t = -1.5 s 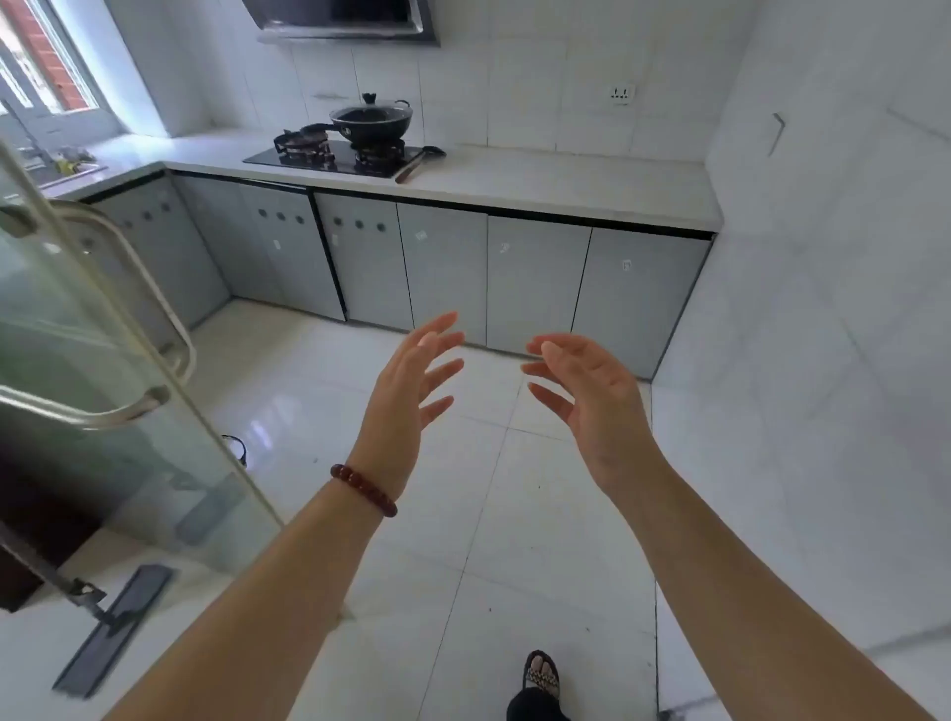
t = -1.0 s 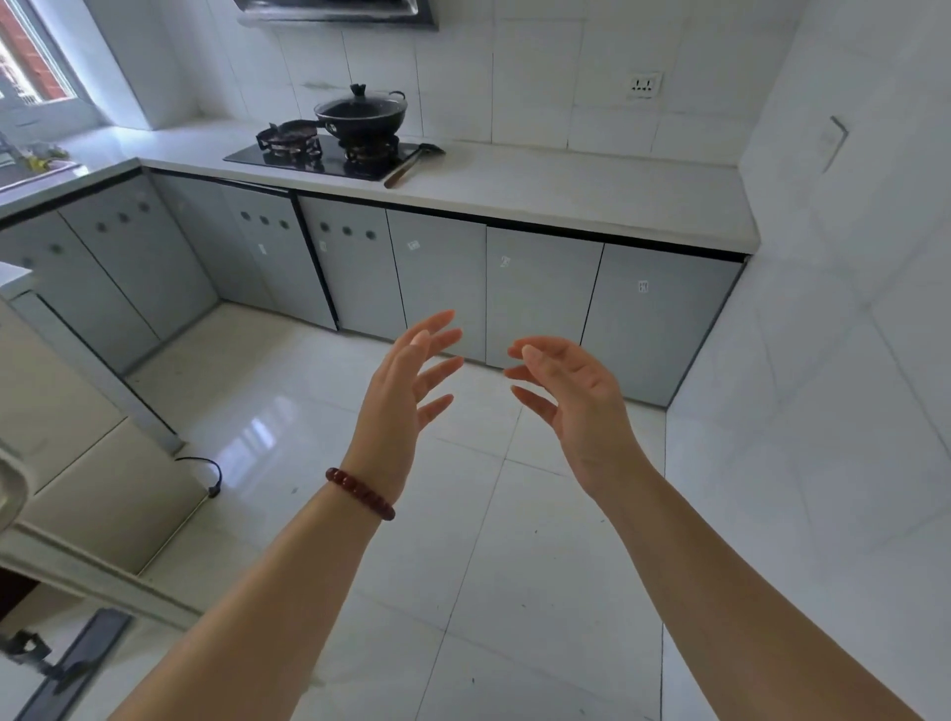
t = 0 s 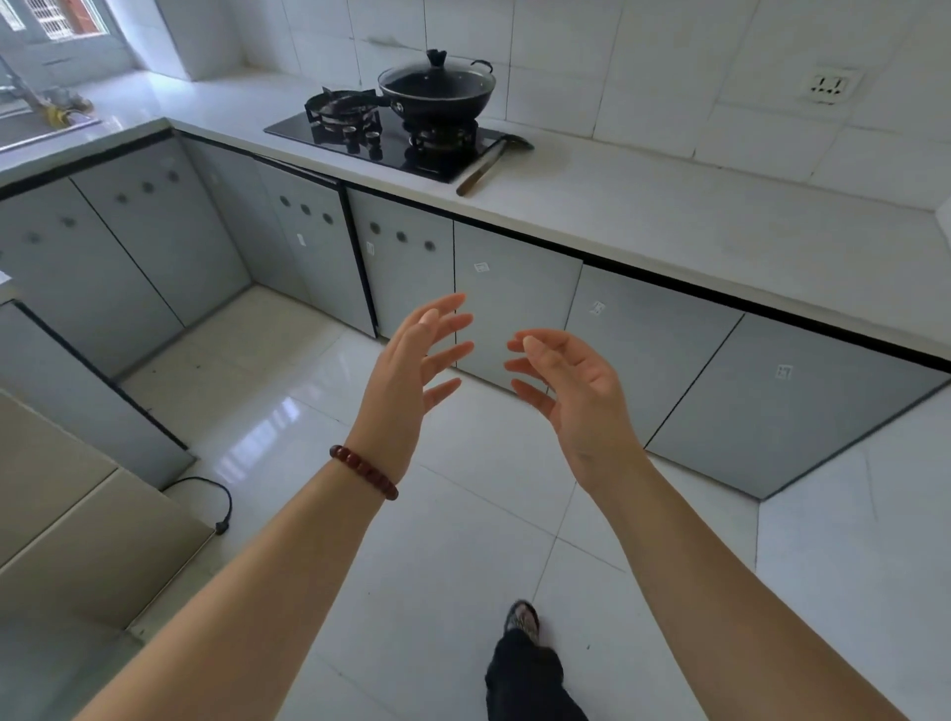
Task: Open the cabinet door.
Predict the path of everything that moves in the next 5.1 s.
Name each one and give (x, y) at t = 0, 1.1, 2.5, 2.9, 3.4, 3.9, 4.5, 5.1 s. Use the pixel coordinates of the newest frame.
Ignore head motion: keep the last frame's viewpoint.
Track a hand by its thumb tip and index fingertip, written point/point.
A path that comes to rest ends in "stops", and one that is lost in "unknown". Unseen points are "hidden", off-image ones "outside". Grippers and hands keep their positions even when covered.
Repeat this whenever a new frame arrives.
left hand: (439, 310)/(470, 299) (277, 108)/(295, 106) (117, 44)/(137, 51) (78, 33)/(100, 42) (119, 26)/(137, 35) (148, 25)/(169, 34) (174, 65)/(186, 67) (233, 155)/(242, 155)
right hand: (525, 343)/(515, 338) (324, 123)/(317, 124) (157, 57)/(152, 55) (117, 47)/(111, 44) (148, 35)/(144, 34) (188, 41)/(181, 43) (197, 80)/(191, 83) (258, 173)/(250, 169)

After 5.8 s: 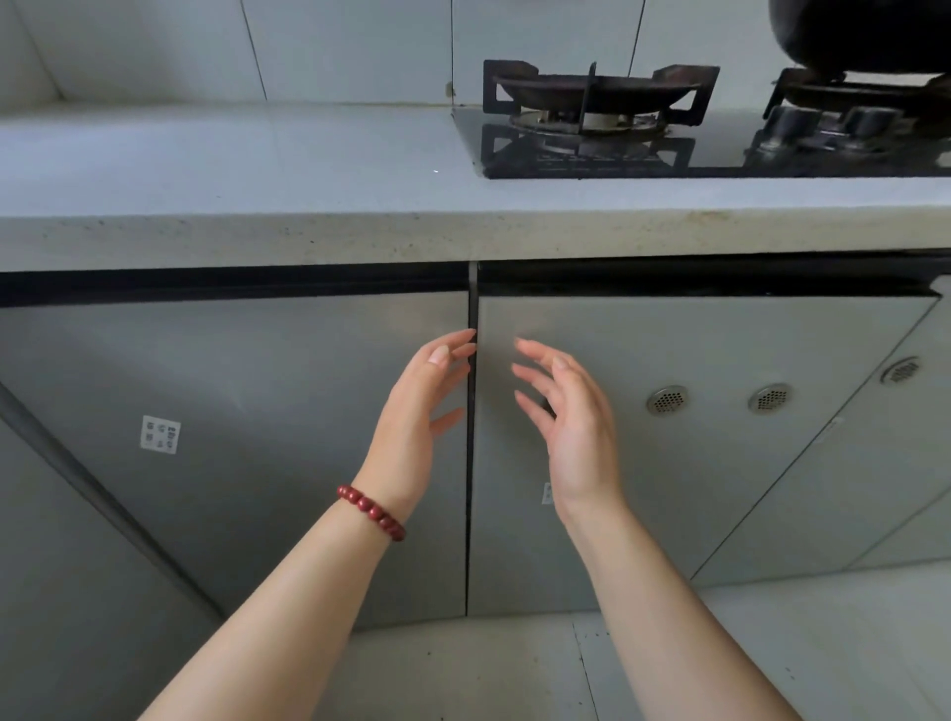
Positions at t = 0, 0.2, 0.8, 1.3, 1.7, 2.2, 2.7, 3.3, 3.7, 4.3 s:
gray vented cabinet door, left-hinged: (654, 443) (654, 443) (654, 443) (654, 443) (654, 443) (654, 443) (649, 494) (744, 471) (759, 466) (781, 528)
left hand: (446, 354)/(481, 330) (444, 354)/(483, 329) (453, 332)/(494, 303) (677, 373)/(678, 319) (714, 387)/(717, 317) (713, 392)/(711, 312) (790, 370)/(801, 301) (766, 336)/(788, 261) (751, 352)/(821, 275) (777, 441)/(856, 339)
right hand: (551, 362)/(515, 346) (552, 370)/(512, 351) (567, 338)/(534, 319) (728, 333)/(707, 307) (751, 360)/(760, 307) (756, 356)/(779, 286) (765, 400)/(804, 322) outside outside outside

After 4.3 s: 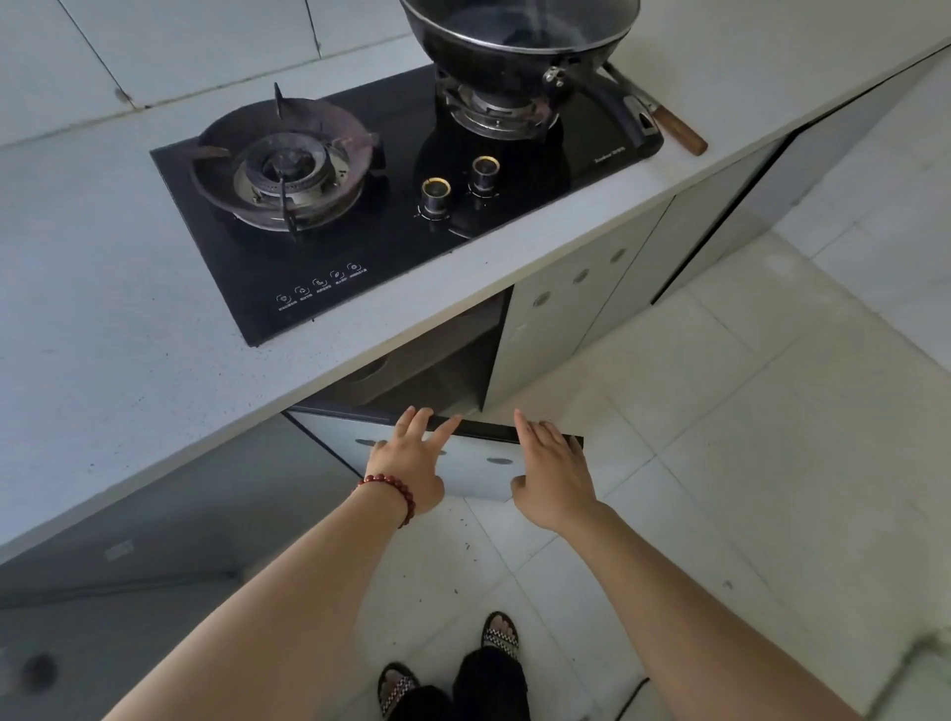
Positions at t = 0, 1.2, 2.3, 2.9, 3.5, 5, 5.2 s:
gray vented cabinet door, left-hinged: (461, 461) (418, 515) (429, 545) (422, 498) stops
left hand: (426, 476)/(454, 410) (394, 585)/(442, 509) (430, 561)/(484, 480) (571, 424)/(568, 344) (600, 350)/(588, 287) (617, 262)/(577, 228) (628, 253)/(587, 216)
right hand: (516, 473)/(519, 404) (481, 586)/(488, 529) (524, 608)/(497, 514) (620, 426)/(602, 371) (634, 342)/(619, 315) (646, 262)/(614, 248) (647, 255)/(615, 242)

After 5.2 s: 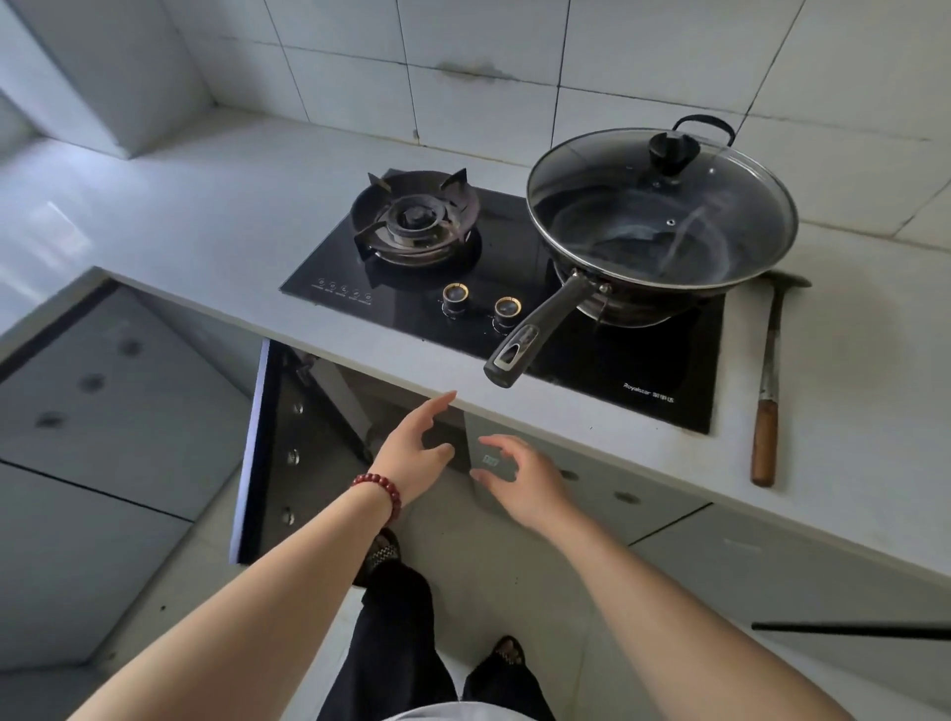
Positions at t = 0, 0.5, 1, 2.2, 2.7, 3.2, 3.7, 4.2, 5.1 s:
gray vented cabinet door, right-hinged: (587, 498) (587, 498) (587, 498) (596, 500) (587, 506) (581, 523) (580, 553) (592, 576) (626, 593)
left hand: (448, 448)/(451, 390) (451, 450)/(463, 394) (434, 446)/(451, 405) (460, 435)/(468, 414) (447, 463)/(457, 420) (422, 542)/(439, 489) (422, 650)/(449, 590) outside/(485, 689) outside
right hand: (471, 470)/(476, 437) (468, 467)/(475, 435) (450, 449)/(465, 430) (463, 461)/(477, 446) (459, 484)/(473, 467) (468, 548)/(478, 524) (486, 655)/(495, 622) outside/(538, 693) outside

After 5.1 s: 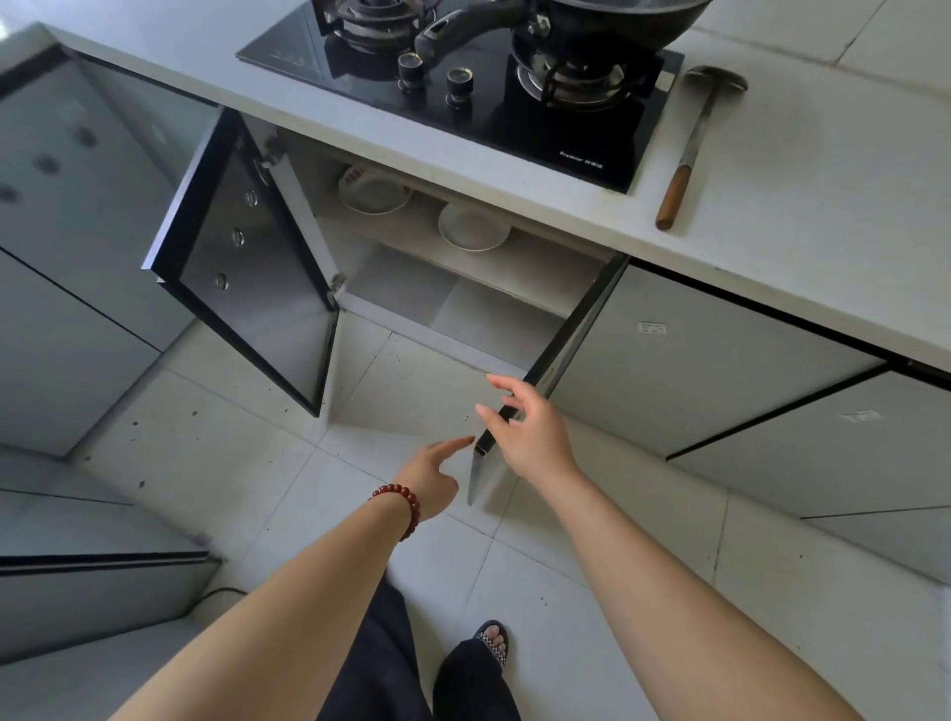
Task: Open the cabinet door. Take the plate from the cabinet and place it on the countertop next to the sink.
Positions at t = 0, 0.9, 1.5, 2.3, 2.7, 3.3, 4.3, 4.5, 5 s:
gray vented cabinet door, right-hinged: (550, 375) (611, 373) stops
round white plate with pink flowers: (474, 224) (474, 224) (474, 224) (474, 224) (474, 224) (466, 225) (467, 240) (468, 248) (464, 249)
left hand: (436, 484)/(471, 432) (348, 298)/(364, 242) (304, 212)/(315, 163) (371, 211)/(376, 179) (416, 239)/(419, 213) (443, 241)/(440, 217) (413, 208)/(425, 219) stops
right hand: (480, 405)/(484, 377) (372, 260)/(381, 236) (326, 193)/(332, 173) (391, 216)/(398, 205) (435, 241)/(443, 228) (473, 240)/(490, 230) (493, 247)/(499, 243) (499, 252)/(505, 246) (502, 250)/(508, 248)

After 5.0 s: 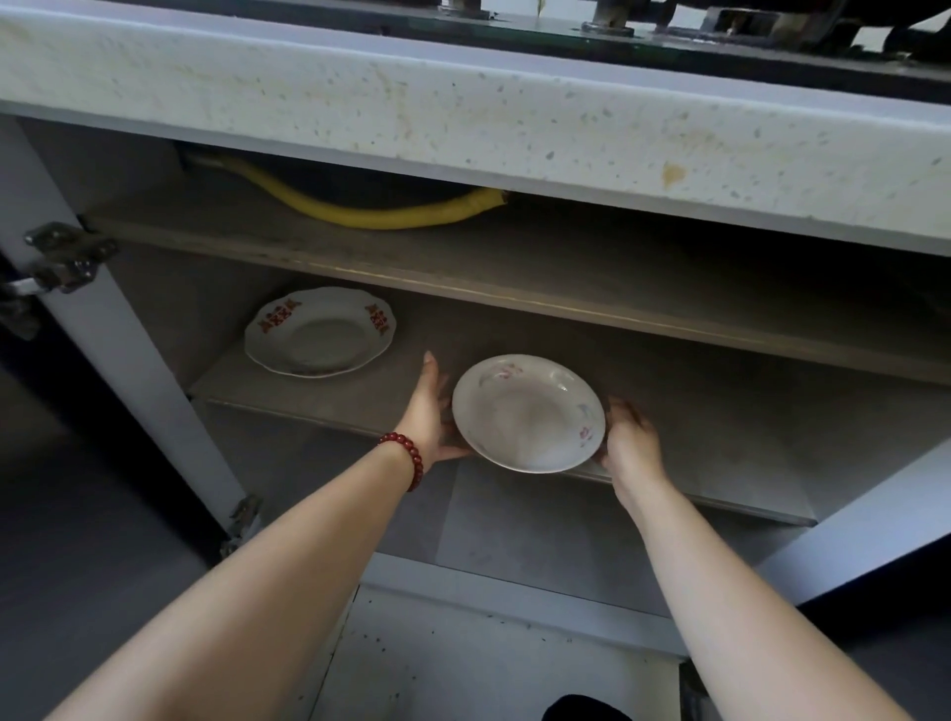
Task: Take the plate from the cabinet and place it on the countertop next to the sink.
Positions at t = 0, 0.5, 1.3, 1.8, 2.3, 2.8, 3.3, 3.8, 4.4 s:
round white plate with pink flowers: (529, 413) (523, 426) (380, 457) hidden hidden hidden hidden hidden hidden
left hand: (436, 351)/(451, 376) (423, 355)/(442, 375) (13, 275)/(185, 370) unknown
right hand: (612, 403)/(610, 396) (618, 415)/(609, 405) (570, 417)/(567, 418) unknown

